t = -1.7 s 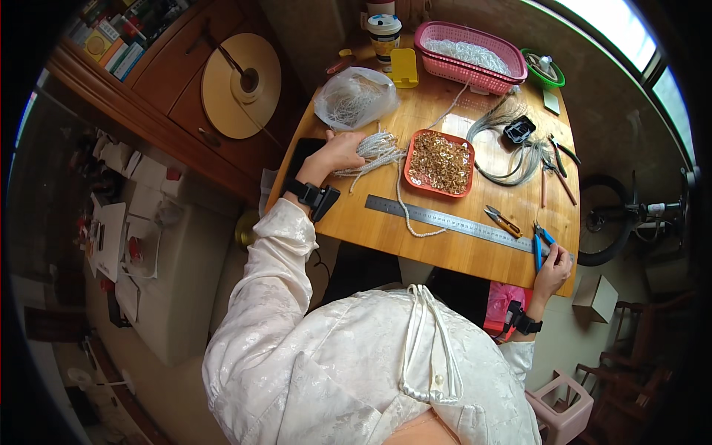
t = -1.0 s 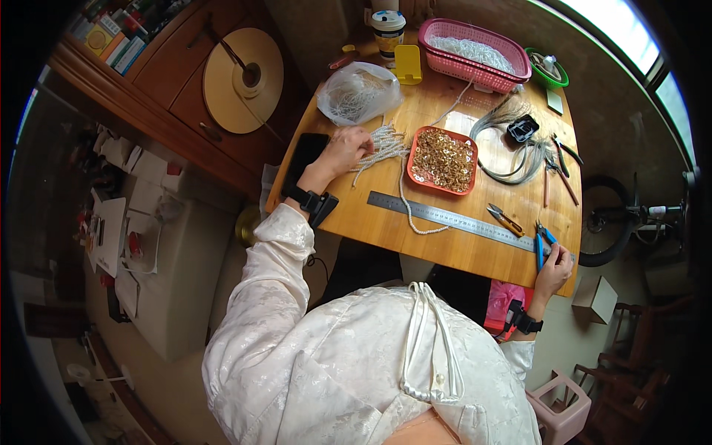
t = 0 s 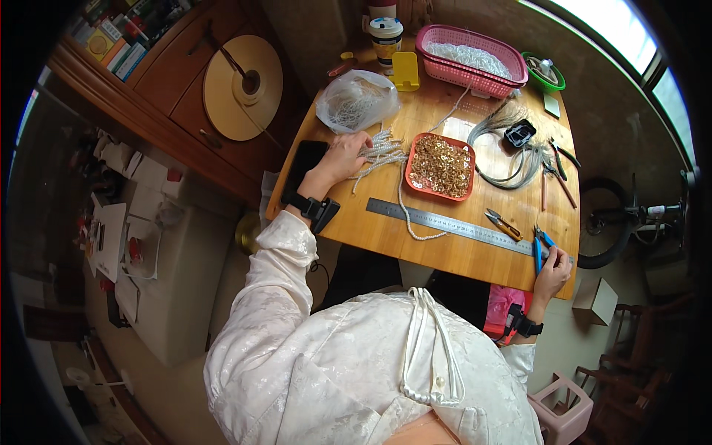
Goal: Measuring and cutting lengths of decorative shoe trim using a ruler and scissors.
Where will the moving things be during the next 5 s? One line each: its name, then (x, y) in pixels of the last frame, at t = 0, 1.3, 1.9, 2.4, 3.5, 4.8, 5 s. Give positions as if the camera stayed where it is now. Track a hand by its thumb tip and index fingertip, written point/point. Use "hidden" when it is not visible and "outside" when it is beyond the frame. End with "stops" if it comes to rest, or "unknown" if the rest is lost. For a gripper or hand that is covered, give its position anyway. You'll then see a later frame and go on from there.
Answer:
left hand: (366, 159)/(368, 145) (356, 195)/(355, 191) (355, 194)/(353, 192) (311, 235)/(277, 180) (239, 427)/(157, 371) (437, 181)/(440, 160) (472, 204)/(469, 176)

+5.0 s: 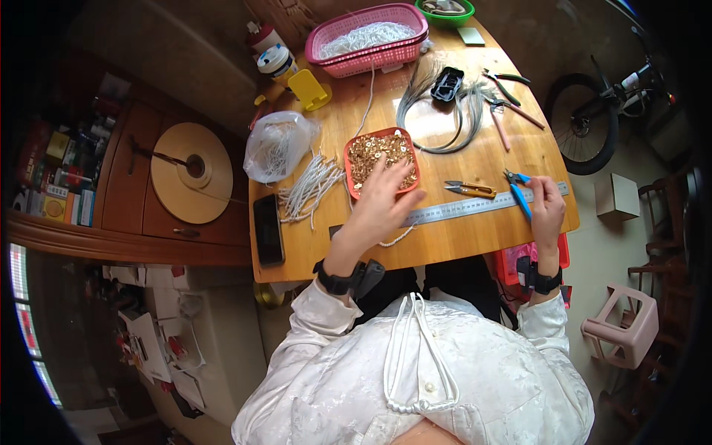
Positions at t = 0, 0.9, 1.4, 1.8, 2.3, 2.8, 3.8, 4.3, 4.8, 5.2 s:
thin beading wire for white beads: hidden hidden (499, 98) (506, 117) (517, 153) (482, 167) (414, 195) (403, 195) (406, 201) (411, 200)
right hand: (538, 177)/(535, 182) (462, 102)/(465, 102) (505, 97)/(502, 99) (626, 151)/(624, 150) (541, 149)/(540, 152) (575, 167)/(570, 167) (469, 176)/(467, 177) (416, 196)/(416, 195) (412, 204)/(412, 201) (418, 203)/(414, 207)

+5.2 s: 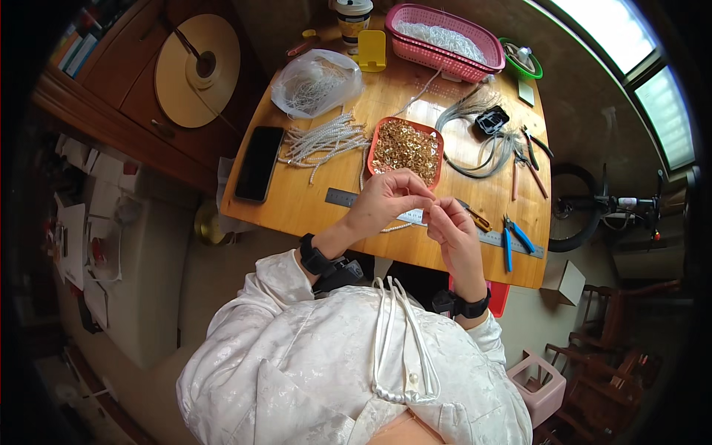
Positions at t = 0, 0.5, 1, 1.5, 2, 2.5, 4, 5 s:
long white bead string: (387, 229) (387, 229) (387, 229) (387, 229) (387, 229) (387, 229) (365, 187) (374, 184)
thin beading wire for white beads: (434, 201) (447, 205) (460, 208) (434, 210) (433, 214) (434, 215) (446, 233) (423, 219)
left hand: (427, 203)/(430, 198) (393, 173)/(387, 162) (391, 169)/(387, 163) (418, 203)/(420, 190) (421, 214)/(423, 203) (424, 215)/(429, 208) (411, 223)/(408, 219) (413, 211)/(415, 209)
right hand: (438, 207)/(432, 208) (505, 210)/(501, 208) (470, 210)/(465, 207) (445, 204)/(440, 203) (445, 211)/(440, 210) (438, 216)/(437, 215) (451, 233)/(449, 234) (426, 222)/(431, 225)

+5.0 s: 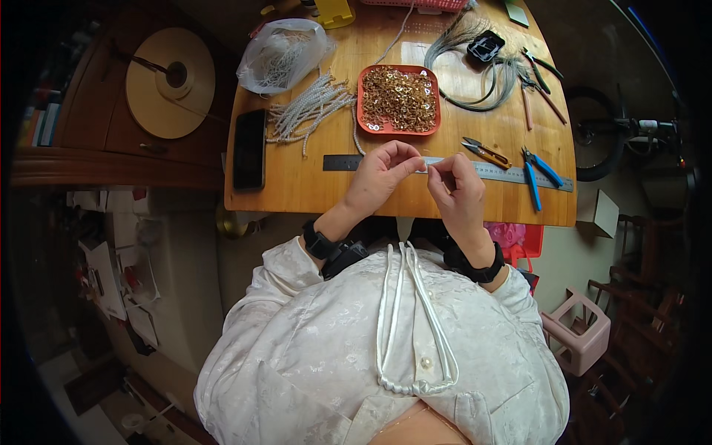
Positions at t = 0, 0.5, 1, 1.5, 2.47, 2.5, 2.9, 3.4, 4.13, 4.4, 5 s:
long white bead string: (357, 142) (358, 141) (355, 142) (355, 142) (357, 141) (357, 141) (359, 144) (361, 145) (356, 147) (352, 148) (347, 153)
thin beading wire for white beads: (429, 167) (428, 162) (431, 161) (427, 163) (428, 160) (428, 160) (429, 164) (430, 169) (433, 172) (432, 174) (408, 173)
left hand: (417, 160)/(419, 157) (420, 164)/(423, 161) (411, 157)/(407, 156) (417, 162)/(411, 161) (421, 163)/(422, 161) (422, 163)/(422, 161) (428, 175)/(427, 173) (428, 179)/(427, 178) (425, 179)/(422, 173) (419, 180)/(419, 175) (411, 181)/(413, 179)
right hand: (434, 170)/(440, 172) (432, 163)/(431, 161) (439, 160)/(441, 163) (427, 167)/(424, 167) (432, 163)/(429, 166) (433, 163)/(429, 166) (435, 161)/(434, 162) (434, 161)/(433, 161) (449, 151)/(447, 161) (450, 153)/(448, 163) (427, 177)/(428, 171)

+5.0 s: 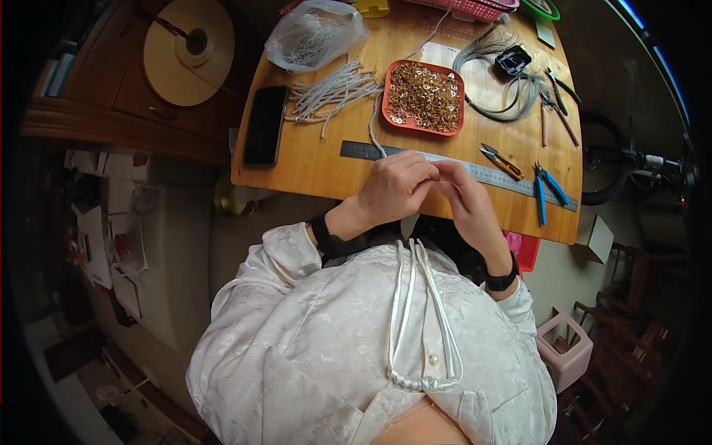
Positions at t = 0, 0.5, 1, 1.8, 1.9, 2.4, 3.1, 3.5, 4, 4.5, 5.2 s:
long white bead string: (375, 139) (373, 160) (362, 160) (358, 159) (358, 160) (358, 159) (358, 147) (378, 129) (374, 112) (360, 127) (359, 127)
thin beading wire for white beads: (426, 170) (409, 168) (390, 165) (386, 165) (387, 164) (387, 164) (393, 159) (410, 159) (426, 210) (468, 174) (512, 134)
left hand: (429, 178)/(432, 176) (364, 158)/(360, 154) (335, 155)/(332, 155) (334, 156)/(329, 157) (335, 155)/(329, 157) (336, 157)/(332, 158) (337, 146)/(334, 147) (362, 119)/(367, 119) (419, 152)/(414, 158) (361, 119)/(360, 125) (401, 169)/(398, 167)
right hand: (446, 177)/(448, 171) (443, 175)/(451, 178) (436, 170)/(446, 172) (433, 169)/(443, 172) (433, 169)/(444, 173) (434, 171)/(444, 174) (441, 172)/(446, 172) (440, 189)/(439, 192) (424, 171)/(420, 174) (502, 183)/(501, 186) (541, 183)/(544, 172)

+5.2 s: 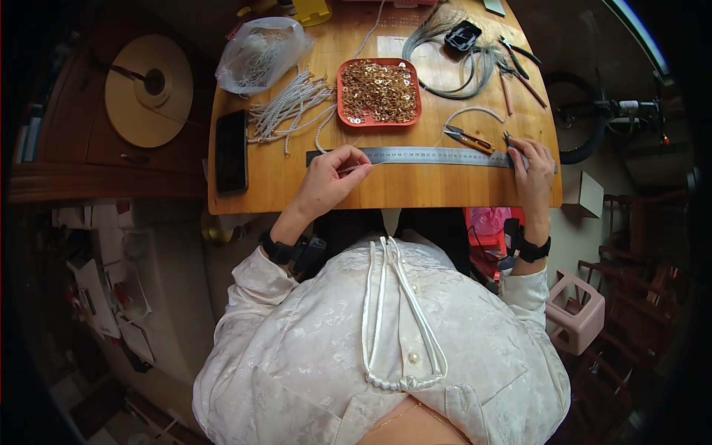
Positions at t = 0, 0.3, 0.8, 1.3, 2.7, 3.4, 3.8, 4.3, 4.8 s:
blue-handled cutters: (515, 151) (515, 151) (516, 149) (512, 150) (434, 176) (510, 139) (519, 154) stops
right hand: (513, 151)/(515, 140) (488, 148)/(487, 139) (516, 156)/(528, 142) (509, 156)/(523, 141) (445, 157)/(425, 183) (503, 145)/(514, 139) (453, 165)/(453, 157) (416, 181)/(413, 175) (414, 161)/(406, 152)

